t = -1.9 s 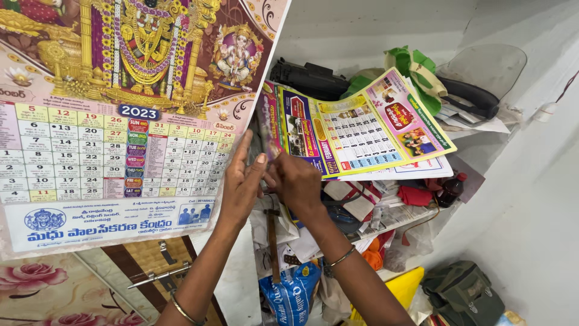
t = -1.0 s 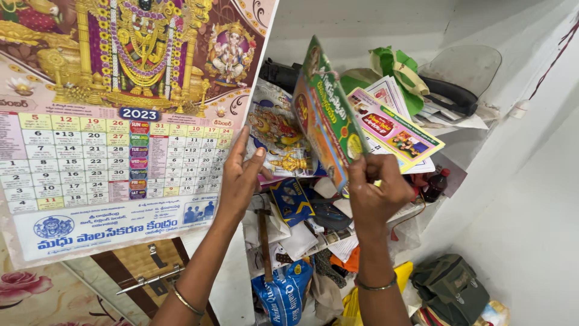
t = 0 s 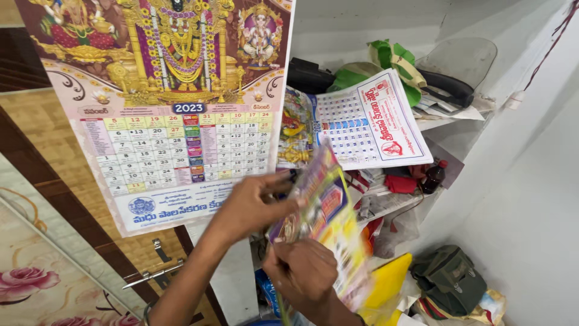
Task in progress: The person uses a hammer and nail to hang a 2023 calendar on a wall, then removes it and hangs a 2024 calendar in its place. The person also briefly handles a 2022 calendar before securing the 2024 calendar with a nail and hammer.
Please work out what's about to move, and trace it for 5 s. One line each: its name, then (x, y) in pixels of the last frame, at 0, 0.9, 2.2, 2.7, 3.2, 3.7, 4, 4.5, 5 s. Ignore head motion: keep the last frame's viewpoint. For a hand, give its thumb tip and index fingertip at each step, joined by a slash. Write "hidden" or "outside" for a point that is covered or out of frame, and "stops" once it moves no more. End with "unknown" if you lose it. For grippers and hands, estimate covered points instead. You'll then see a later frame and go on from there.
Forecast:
yellow and purple 2022 calendar: (330, 226) (270, 242) (248, 245) (237, 249) (229, 252) (230, 254) (239, 254) (229, 256) (231, 260)
left hand: (297, 201)/(287, 175) (243, 198)/(244, 190) (228, 207)/(230, 196) (213, 214)/(216, 203) (206, 215)/(209, 203) (209, 215)/(207, 207) (231, 202)/(228, 193) (236, 202)/(234, 195) (232, 205)/(232, 202)
right hand: (273, 247)/(279, 253) (318, 189)/(316, 186) (273, 193)/(280, 188) (263, 188)/(267, 186) (255, 190)/(260, 187) (248, 188)/(246, 187) (247, 187)/(243, 185) (242, 188)/(240, 185) (237, 192)/(235, 190)

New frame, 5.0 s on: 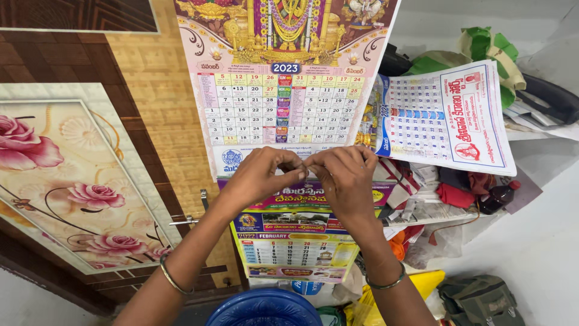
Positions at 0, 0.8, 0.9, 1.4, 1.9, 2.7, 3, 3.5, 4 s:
yellow and purple 2022 calendar: (294, 230) (287, 226) (288, 225) (288, 228) (285, 226) (300, 231) (301, 228) (285, 214) (290, 202)
left hand: (303, 177)/(302, 174) (298, 173)/(295, 168) (298, 173)/(295, 167) (299, 172)/(295, 167) (288, 165)/(284, 164) (308, 162)/(306, 157) (309, 158)/(305, 155) (302, 136)/(294, 135) (309, 106)/(298, 105)
right hand: (311, 165)/(310, 162) (311, 168)/(317, 159) (306, 174)/(318, 163) (302, 171)/(314, 168) (319, 161)/(326, 161) (314, 148)/(320, 144) (317, 143)/(324, 138) (321, 135)/(328, 133) (333, 108)/(326, 93)

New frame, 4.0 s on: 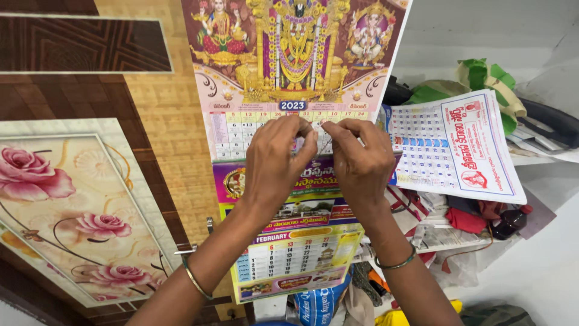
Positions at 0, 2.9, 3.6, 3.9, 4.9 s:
yellow and purple 2022 calendar: (297, 226) hidden hidden (283, 108) (283, 108)

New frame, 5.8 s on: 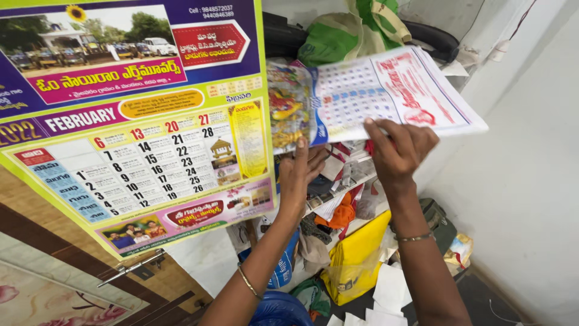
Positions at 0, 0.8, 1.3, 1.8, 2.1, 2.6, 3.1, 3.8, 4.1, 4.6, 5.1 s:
white and blue 2024 calendar: (344, 98) (334, 152) (344, 191) (289, 266) (260, 277) (245, 281) (228, 282) (205, 287) (204, 291) (201, 295) (199, 297)
left hand: (303, 143)/(311, 143) (307, 163)/(305, 156) (313, 226)/(308, 238) (263, 280)/(267, 282) (238, 294)/(242, 298) (220, 303)/(227, 310) (182, 306)/(161, 271) (205, 241)/(204, 229) (200, 246)/(197, 238) (194, 247)/(189, 245) (191, 251)/(189, 250)
right hand: (374, 127)/(368, 123) (340, 245)/(343, 231) (368, 241)/(371, 230) (313, 203)/(314, 183) (285, 211)/(282, 201) (265, 222)/(269, 217) (243, 226)/(249, 222) (215, 241)/(219, 235) (210, 244)/(214, 237) (203, 249)/(205, 242) (197, 251)/(201, 243)

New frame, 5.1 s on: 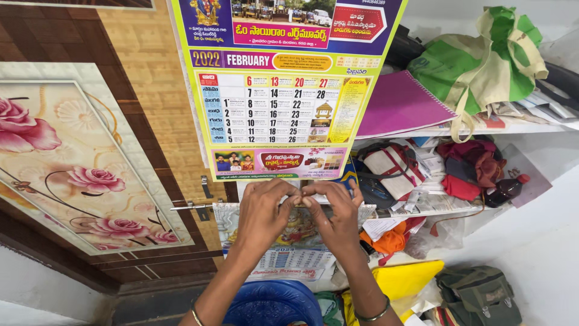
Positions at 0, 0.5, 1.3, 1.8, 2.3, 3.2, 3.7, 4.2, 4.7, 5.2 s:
left hand: (297, 199)/(295, 197) (297, 197)/(293, 195) (298, 196)/(294, 195) (298, 198)/(294, 197) (296, 199)/(292, 197) (296, 200)/(291, 199) (298, 199)/(294, 197) (302, 213)/(298, 209) (301, 204)/(300, 201) (307, 215)/(296, 209)

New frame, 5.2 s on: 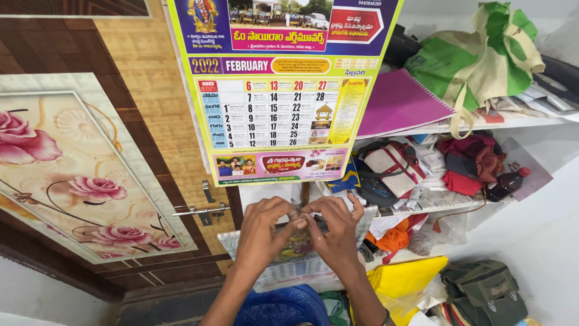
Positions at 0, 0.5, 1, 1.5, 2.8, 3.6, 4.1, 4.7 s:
white and blue 2024 calendar: (295, 252) (289, 253) (296, 246) (297, 252) (296, 255) (294, 250) (307, 217) (301, 129)
left hand: (306, 223)/(295, 218) (302, 219)/(294, 216) (292, 212)/(293, 214) (301, 221)/(296, 216) (301, 229)/(294, 222) (295, 208)/(294, 203) (303, 156)/(308, 145) outside
right hand: (305, 215)/(307, 212) (305, 216)/(305, 213) (305, 215)/(307, 211) (306, 213)/(309, 210) (305, 215)/(309, 212) (303, 209)/(309, 206) (324, 152)/(331, 146) outside

